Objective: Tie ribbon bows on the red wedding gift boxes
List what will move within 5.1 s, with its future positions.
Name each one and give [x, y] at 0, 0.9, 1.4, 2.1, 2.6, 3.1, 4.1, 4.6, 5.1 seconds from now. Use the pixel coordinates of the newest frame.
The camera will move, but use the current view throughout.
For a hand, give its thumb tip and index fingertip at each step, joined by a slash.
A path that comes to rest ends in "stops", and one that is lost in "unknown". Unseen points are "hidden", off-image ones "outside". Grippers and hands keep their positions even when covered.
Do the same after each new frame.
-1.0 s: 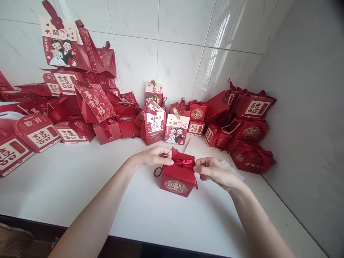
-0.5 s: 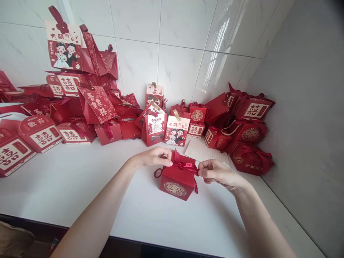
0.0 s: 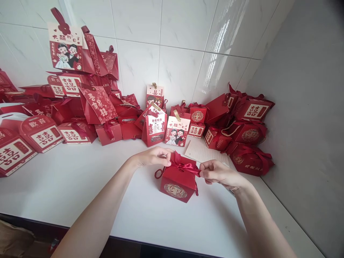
red hexagonal gift box with ribbon bow: [179, 179] [179, 180] [179, 181] [179, 180] [179, 180] [179, 180] [178, 181] [178, 176] [170, 172]
left hand: [172, 165]/[163, 164] [174, 164]/[169, 166] [175, 164]/[170, 165] [175, 164]/[169, 163] [171, 164]/[167, 164] [174, 163]/[167, 164] [175, 171]/[182, 153] [172, 164]/[178, 145] [172, 151]/[175, 145]
right hand: [199, 176]/[206, 177] [189, 162]/[188, 162] [181, 169]/[180, 168] [183, 168]/[182, 171] [184, 168]/[183, 171] [184, 167]/[184, 170] [186, 162]/[184, 169] [191, 158]/[184, 166] [184, 167]/[179, 172]

